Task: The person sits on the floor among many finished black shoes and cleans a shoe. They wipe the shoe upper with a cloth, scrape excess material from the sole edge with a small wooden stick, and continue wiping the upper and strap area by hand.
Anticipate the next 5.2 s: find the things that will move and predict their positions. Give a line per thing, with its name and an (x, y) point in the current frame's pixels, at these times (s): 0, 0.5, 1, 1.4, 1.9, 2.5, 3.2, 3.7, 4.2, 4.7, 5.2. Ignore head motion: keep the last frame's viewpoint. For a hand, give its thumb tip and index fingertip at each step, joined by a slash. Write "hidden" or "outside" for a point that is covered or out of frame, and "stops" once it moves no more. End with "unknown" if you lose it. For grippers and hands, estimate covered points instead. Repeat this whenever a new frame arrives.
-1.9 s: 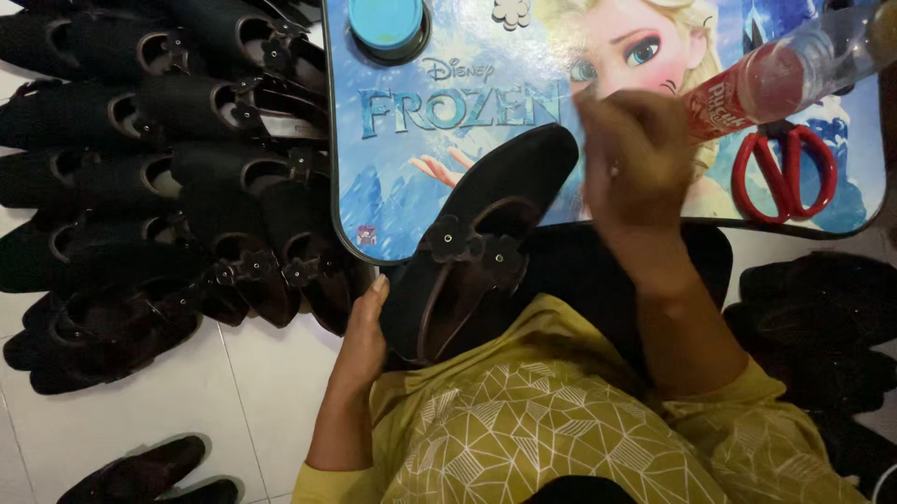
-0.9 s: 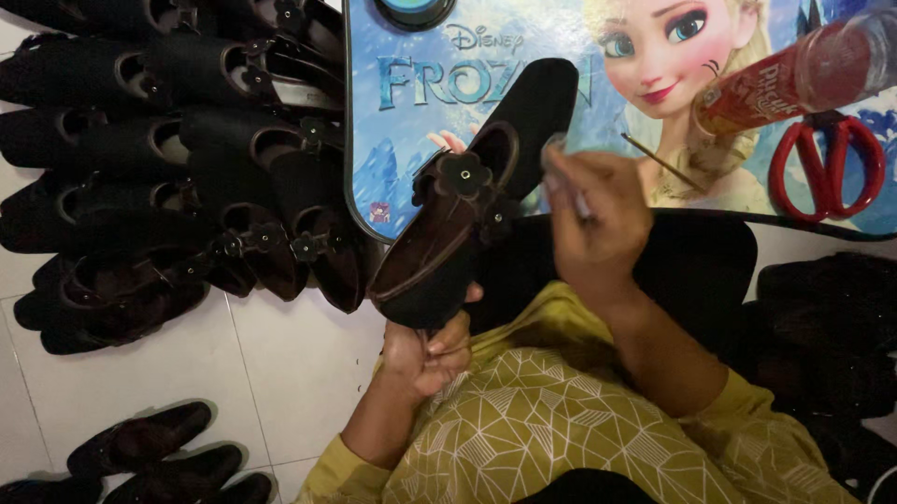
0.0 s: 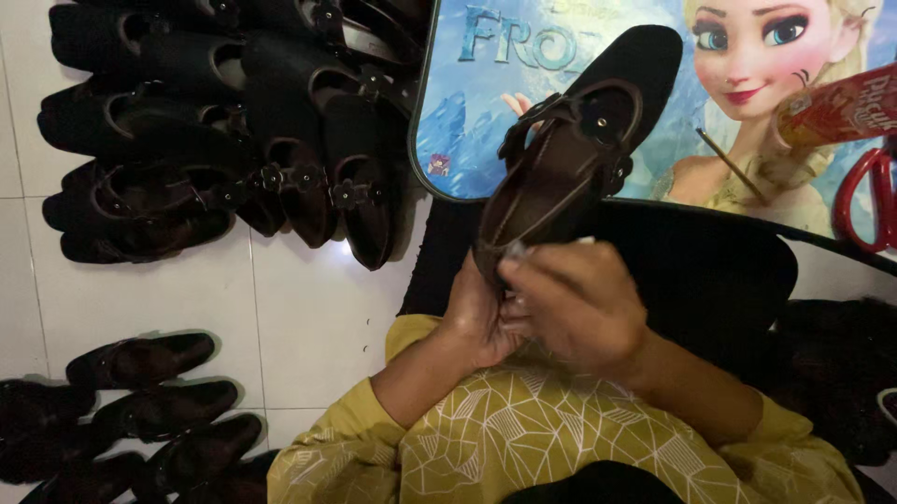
black flower-strap shoe: (577, 147) (623, 164) (587, 148) (638, 182) (626, 176) (759, 216) (614, 139) (661, 132) (698, 124) (632, 235) (607, 254)
small white cloth: (513, 253) (714, 258) (654, 372) (656, 336) (644, 341) (661, 349) (678, 358) (680, 260) (662, 296) (850, 253) (830, 260)
left hand: (490, 231)/(529, 261) (548, 246)/(587, 279) (517, 228)/(577, 234) (526, 210)/(582, 218) (516, 224)/(574, 239) (604, 273)/(631, 202) (532, 156)/(610, 161) (575, 212)/(571, 130) (544, 220)/(566, 177) (509, 258)/(548, 225) (508, 242)/(541, 236)
right hand: (527, 269)/(521, 256) (722, 257)/(721, 247) (671, 341)/(667, 329) (678, 336)/(685, 322) (659, 352)/(667, 333) (615, 313)/(625, 265) (680, 346)/(665, 352) (707, 252)/(711, 231) (667, 297)/(687, 296) outside (866, 229)/(872, 223)

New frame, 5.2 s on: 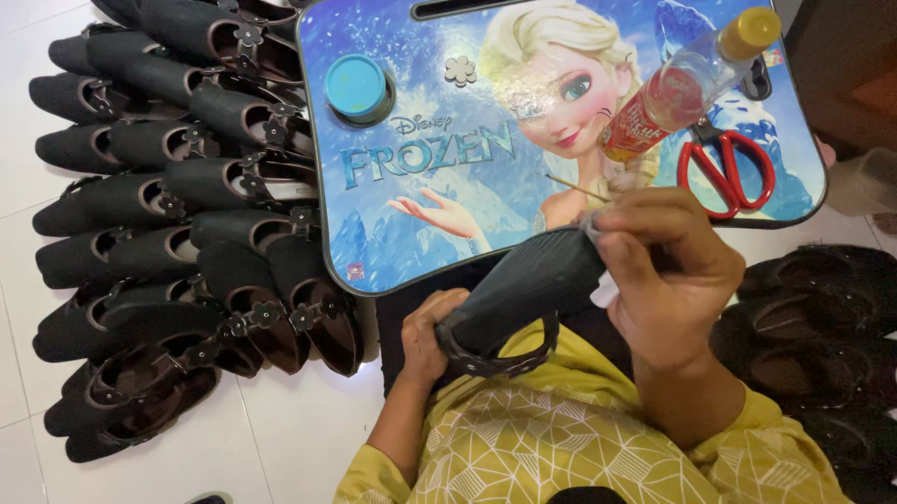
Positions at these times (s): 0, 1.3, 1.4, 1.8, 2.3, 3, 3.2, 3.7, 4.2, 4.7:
black flower-strap shoe: (519, 297) (416, 245) (420, 235) (174, 408) (132, 476) (108, 484) (113, 484) (120, 503) (139, 496) (139, 496)
black flower-strap shoe: (249, 305) (249, 305) (249, 305) (249, 305) (249, 305) (249, 305) (249, 305) (249, 305) (249, 305) (217, 311)
black flower-strap shoe: (179, 325) (179, 325) (179, 325) (179, 325) (179, 325) (179, 325) (179, 325) (179, 325) (179, 325) (104, 333)
small white cloth: (600, 259) (464, 288) (393, 303) (415, 312) (446, 273) (466, 290) (458, 295) (473, 295) (492, 304) (568, 278)
left hand: (425, 316)/(461, 300) (396, 338)/(454, 315) (394, 332)/(444, 309) (175, 484)/(217, 406) outside/(201, 482) (126, 470)/(140, 461) (116, 487)/(148, 462) (134, 498)/(143, 502) (265, 324)/(208, 349) (191, 364)/(175, 362)
right hand: (608, 229)/(611, 223) (481, 282)/(471, 282) (430, 308)/(409, 311) (412, 301)/(407, 302) (447, 249)/(431, 252) (462, 263)/(455, 264) (459, 271)/(447, 273) (477, 273)/(464, 273) (500, 288)/(492, 287) (589, 264)/(587, 250)

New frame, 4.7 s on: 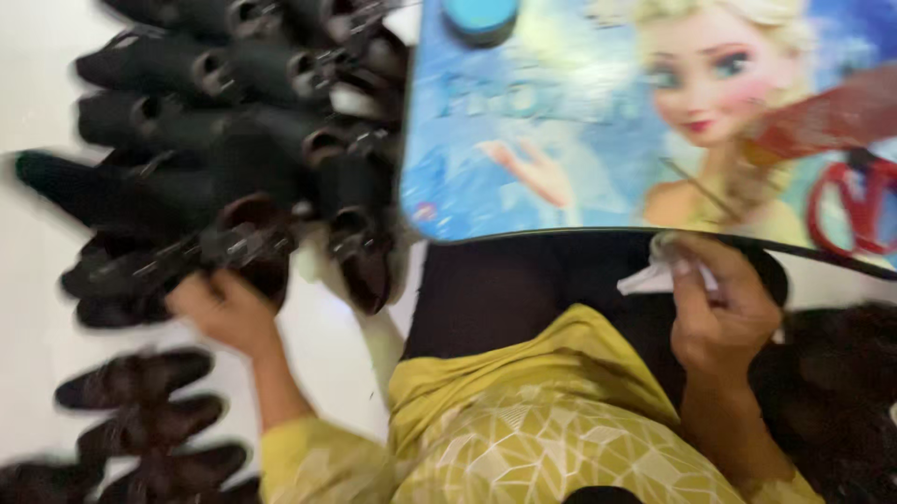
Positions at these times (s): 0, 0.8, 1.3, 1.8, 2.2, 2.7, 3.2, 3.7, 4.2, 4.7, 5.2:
black flower-strap shoe: (255, 210) (588, 175) (582, 170) (587, 167) (615, 219) (577, 211) (566, 210) (572, 191) (591, 269) (594, 291) (591, 291)
black flower-strap shoe: (126, 203) (568, 55) (528, 93) stops
small white cloth: (656, 270) outside outside outside (826, 220) (646, 267) (584, 280) (687, 233) (706, 237) (670, 305) (662, 303)
plastic bottle with red label: (827, 119) outside outside (877, 116) (851, 101) (859, 105) stops
left hand: (214, 261)/(198, 254) (532, 145)/(537, 80) (565, 238)/(541, 200) (578, 231)/(550, 218) (561, 245)/(581, 262) (544, 240)/(563, 248) (538, 236)/(559, 244) (543, 291)/(537, 281) (559, 355)/(547, 342) (596, 316)/(587, 211) (602, 297)/(601, 238)
right hand: (687, 261)/(691, 245) outside outside outside (868, 106)/(896, 77) (658, 255)/(663, 239) (599, 269)/(591, 253) (693, 222)/(697, 212) (718, 237)/(712, 229) (689, 291)/(691, 283) (672, 289)/(677, 278)

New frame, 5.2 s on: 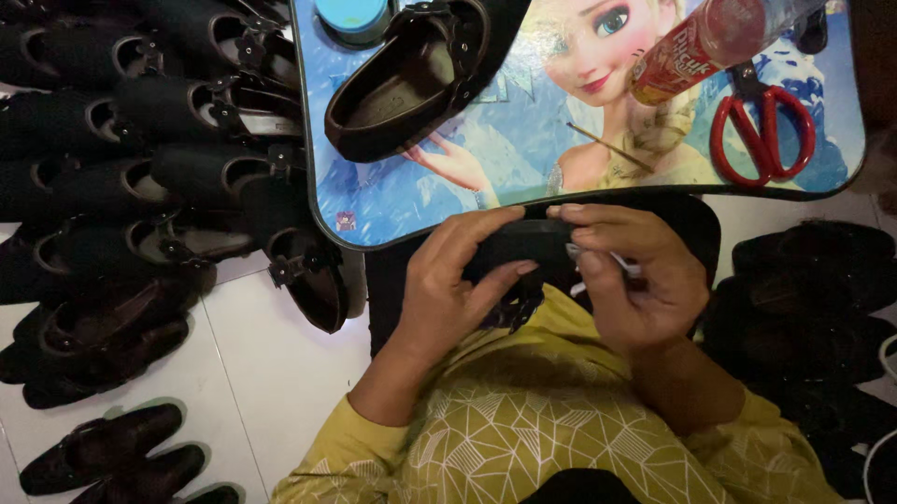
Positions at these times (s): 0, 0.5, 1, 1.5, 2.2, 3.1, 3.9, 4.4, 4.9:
black flower-strap shoe: (516, 263) (507, 248) (531, 243) (538, 246) (522, 206) (530, 203) (525, 200) (519, 219) (543, 232)
small white cloth: (582, 260) (566, 236) (600, 188) (613, 231) (517, 351) (613, 286) (569, 290) (560, 384) hidden
left hand: (530, 266)/(514, 209) (442, 240)/(460, 178) (467, 263)/(501, 246) (483, 283)/(511, 261) (479, 231)/(474, 183) (467, 240)/(514, 245) (464, 239)/(513, 233) (464, 234)/(546, 255) (492, 253)/(524, 248)
right hand: (589, 245)/(589, 234) (579, 211)/(580, 206) (617, 152)/(617, 145) (631, 210)/(634, 201) (542, 363)/(532, 353) (633, 281)/(640, 278) (588, 274)/(586, 268) (577, 384)/(557, 370) (522, 343)/(505, 337)

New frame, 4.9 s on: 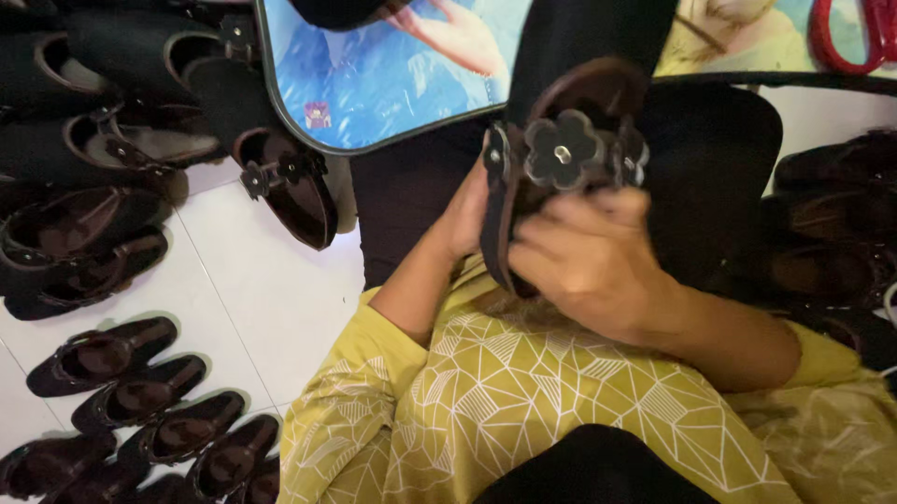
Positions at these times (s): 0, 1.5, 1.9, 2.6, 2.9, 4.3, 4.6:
black flower-strap shoe: (568, 133) (589, 123) (566, 127) (536, 122) (528, 119) (584, 83) (608, 48)
small white cloth: hidden (627, 160) (677, 276) (645, 164) (547, 204) (629, 246) (650, 187)
left hand: (503, 159)/(541, 153) (520, 160)/(571, 165) (496, 147)/(559, 152) (510, 131)/(558, 202) (490, 137)/(555, 186) (497, 113)/(596, 107) (567, 134)/(573, 83)
right hand: (534, 269)/(515, 260) (613, 228)/(596, 184) (711, 258)/(709, 261) (633, 172)/(637, 143) (562, 217)/(551, 203) (584, 238)/(571, 225) (627, 235)/(612, 214)

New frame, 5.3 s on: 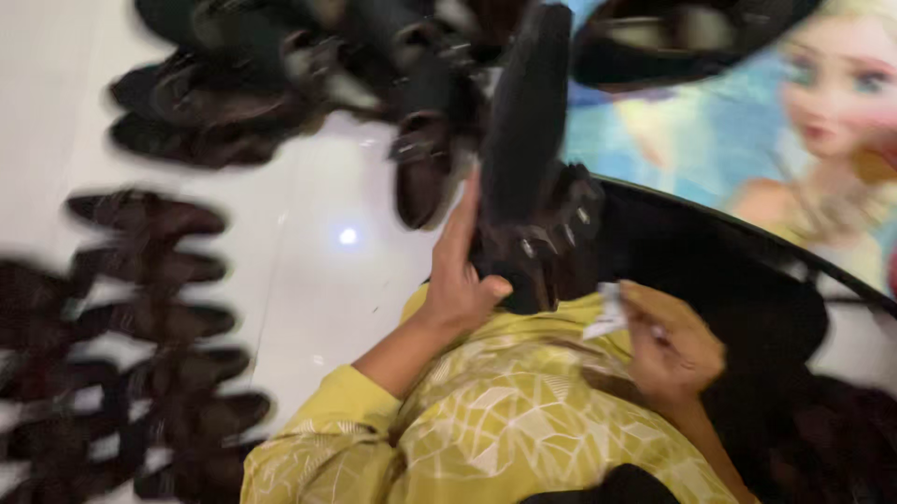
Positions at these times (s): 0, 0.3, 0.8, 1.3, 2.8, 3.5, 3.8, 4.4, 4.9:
black flower-strap shoe: (530, 168) (291, 159) (327, 143) (500, 178) (701, 177) (632, 193) (656, 190) (660, 196) (664, 203)
small white cloth: (607, 311) (578, 285) (562, 290) (744, 293) outside outside outside (793, 221) (718, 198)
plastic bottle with red label: (869, 154) (869, 154) (869, 154) (869, 154) outside outside outside outside outside
left hand: (519, 285)/(468, 167) (394, 220)/(273, 196) (355, 237)/(288, 182) (442, 273)/(417, 195) (630, 237)/(651, 186) (607, 291)/(601, 276) (638, 248)/(638, 225) (659, 238)/(651, 217) (655, 247)/(651, 226)
right hand: (633, 305)/(634, 291) (595, 269)/(591, 255) (561, 280)/(558, 262) (788, 290)/(784, 263) outside unknown

